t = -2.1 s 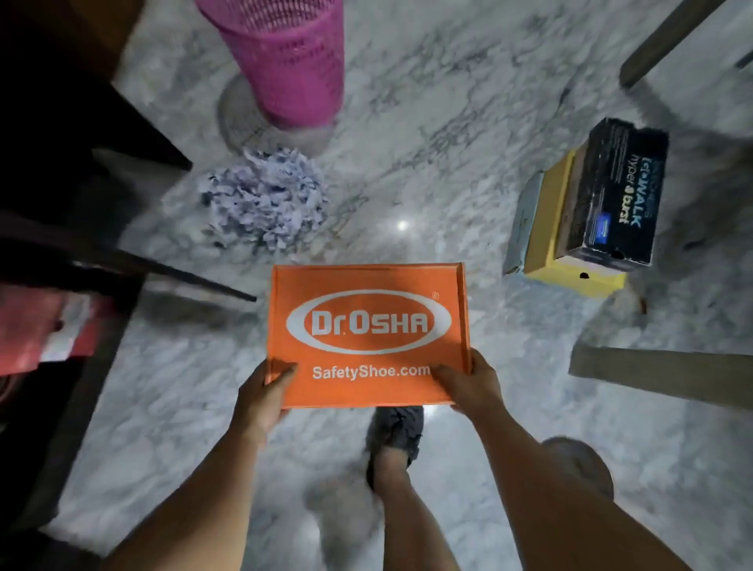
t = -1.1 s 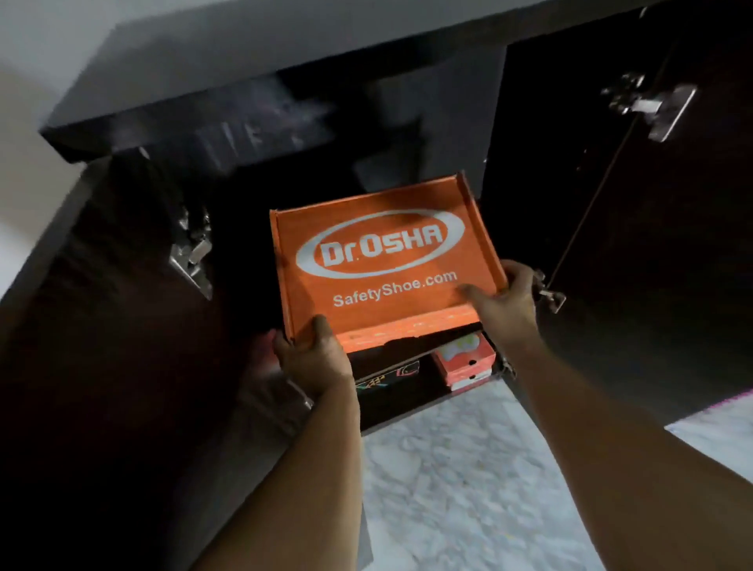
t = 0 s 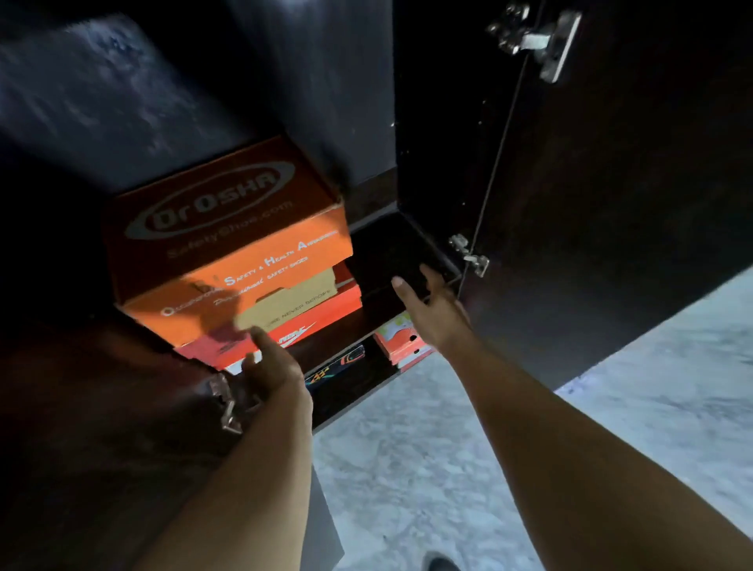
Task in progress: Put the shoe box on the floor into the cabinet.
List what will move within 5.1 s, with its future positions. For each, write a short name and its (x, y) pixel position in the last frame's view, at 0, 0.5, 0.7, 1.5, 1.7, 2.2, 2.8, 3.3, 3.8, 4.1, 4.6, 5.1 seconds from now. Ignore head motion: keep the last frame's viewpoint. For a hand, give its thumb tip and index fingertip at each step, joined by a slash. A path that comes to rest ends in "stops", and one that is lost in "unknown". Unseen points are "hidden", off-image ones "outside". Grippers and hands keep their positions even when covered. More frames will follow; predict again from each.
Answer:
black Skechers shoe box: outside outside outside outside outside (524, 501) (418, 268) (403, 240) (408, 256) stops
left hand: (254, 331)/(263, 347) (721, 474)/(699, 475) outside outside outside (520, 562)/(505, 517) (424, 311)/(412, 295) (408, 271)/(391, 267) (470, 337)/(462, 342) (635, 423)/(615, 441) outside outside
right hand: (396, 277)/(423, 264) outside outside outside outside (551, 542)/(556, 537) (453, 294)/(460, 285) (435, 251)/(441, 259) (509, 333)/(507, 342) (708, 470)/(697, 479) outside outside

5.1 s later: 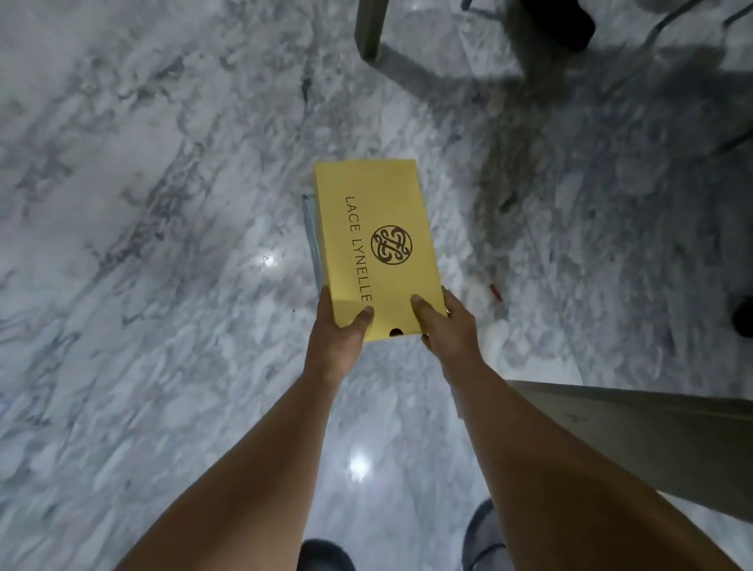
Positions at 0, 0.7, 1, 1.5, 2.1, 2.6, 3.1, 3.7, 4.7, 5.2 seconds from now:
yellow Lace Lynelle shoe box: (376, 247) outside hidden hidden hidden hidden hidden hidden hidden hidden
light blue Veranevada shoe box: (312, 241) (312, 241) (312, 241) (312, 241) (312, 241) (312, 241) (312, 241) (364, 265) hidden hidden
left hand: (369, 307)/(349, 284) outside unknown
right hand: (414, 301)/(419, 293) outside unknown

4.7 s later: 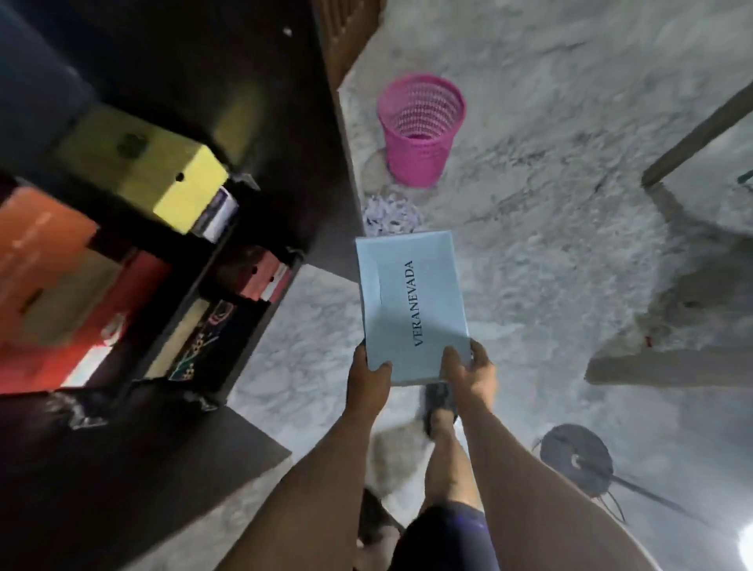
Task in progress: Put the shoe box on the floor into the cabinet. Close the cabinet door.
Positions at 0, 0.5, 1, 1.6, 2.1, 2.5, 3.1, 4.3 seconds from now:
light blue Veranevada shoe box: (413, 306) (193, 224) (95, 122) (59, 108) outside outside outside outside
dark brown cabinet door: (106, 483) (106, 483) (106, 483) (106, 483) (106, 483) (58, 499) outside outside
left hand: (390, 366)/(382, 342) (203, 306)/(187, 289) (135, 174)/(111, 174) (103, 160)/(86, 170) (80, 178)/(74, 189) outside outside outside
right hand: (449, 353)/(454, 343) (261, 248)/(279, 239) (173, 124)/(187, 113) (137, 111)/(162, 114) (133, 136)/(162, 156) outside unknown

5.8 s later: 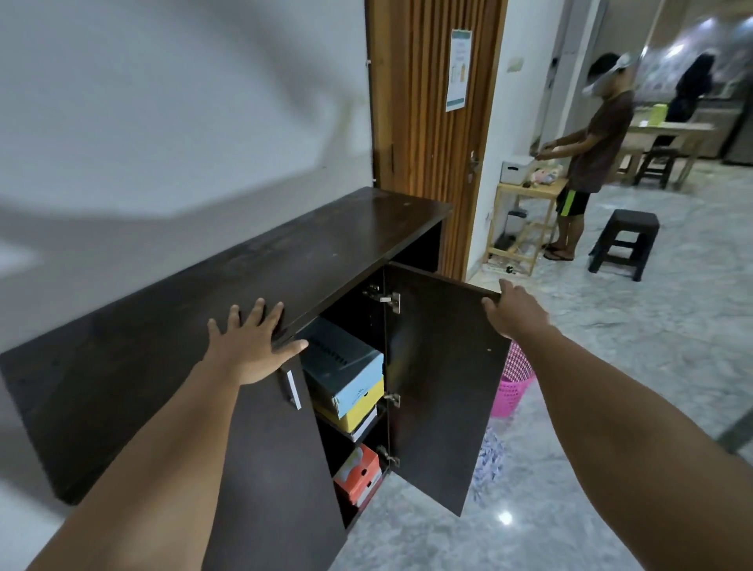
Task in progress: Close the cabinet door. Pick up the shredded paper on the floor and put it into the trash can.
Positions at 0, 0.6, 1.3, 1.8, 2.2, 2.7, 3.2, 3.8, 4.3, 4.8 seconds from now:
dark brown cabinet door: (442, 383) (384, 403) (347, 338) (343, 357) (343, 357) (343, 357) hidden hidden hidden hidden
shredded white paper: (487, 461) (487, 461) (487, 461) (487, 461) (487, 461) (487, 461) (477, 446) (469, 457) (475, 451) (504, 373)
left hand: (303, 339)/(279, 301) (286, 311)/(289, 295) (288, 310)/(288, 293) (328, 298)/(326, 301) (458, 357)/(452, 346) (503, 422)/(492, 421) (471, 439)/(472, 418) (471, 437)/(475, 433) (473, 432)/(476, 432) (496, 370)/(496, 369)
right hand: (485, 298)/(503, 289) (390, 365)/(383, 364) (314, 356)/(309, 330) (378, 386)/(388, 362) (504, 418)/(513, 403) (544, 450)/(547, 446) (492, 440)/(497, 434) (490, 452)/(494, 442) (500, 445)/(502, 440) (511, 378)/(514, 376)

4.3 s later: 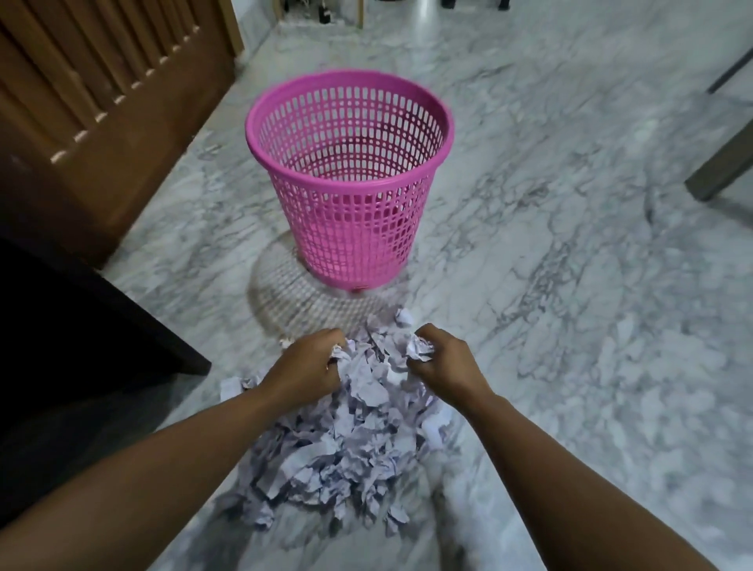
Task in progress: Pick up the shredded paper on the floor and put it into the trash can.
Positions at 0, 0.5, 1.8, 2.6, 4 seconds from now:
shredded white paper: (353, 412) (371, 117) (358, 414) (381, 391) (379, 379)
left hand: (333, 364)/(340, 361) (336, 128)/(333, 121) (344, 469)/(340, 387) (371, 425)/(372, 381) (361, 126)/(350, 95)
right hand: (411, 362)/(412, 347) (400, 140)/(407, 129) (390, 459)/(375, 392) (421, 383)/(420, 372) (430, 89)/(429, 70)

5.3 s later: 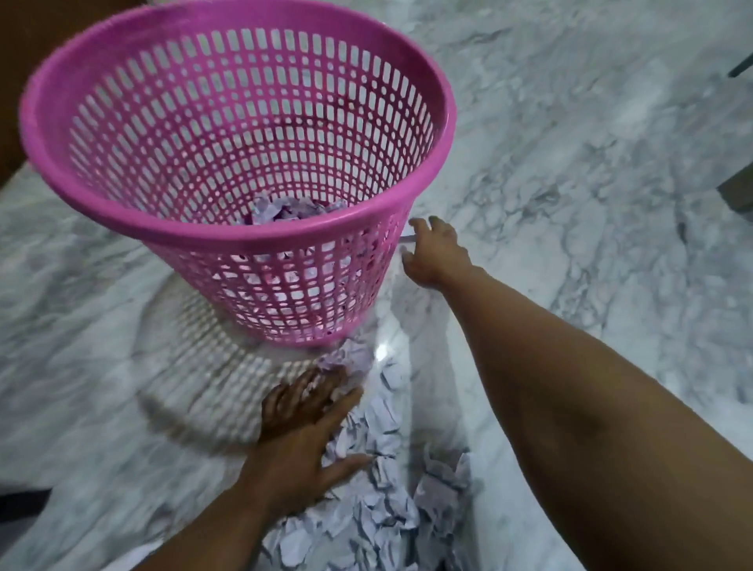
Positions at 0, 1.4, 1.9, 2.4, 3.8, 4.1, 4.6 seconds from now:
shredded white paper: (371, 483) outside outside outside outside outside outside
left hand: (366, 454)/(358, 385) (286, 476)/(297, 448) outside/(323, 513) outside (118, 496)/(133, 426) outside outside
right hand: (406, 251)/(414, 222) (426, 416)/(415, 413) outside/(366, 542) (412, 569)/(403, 567) (438, 326)/(421, 327) outside outside

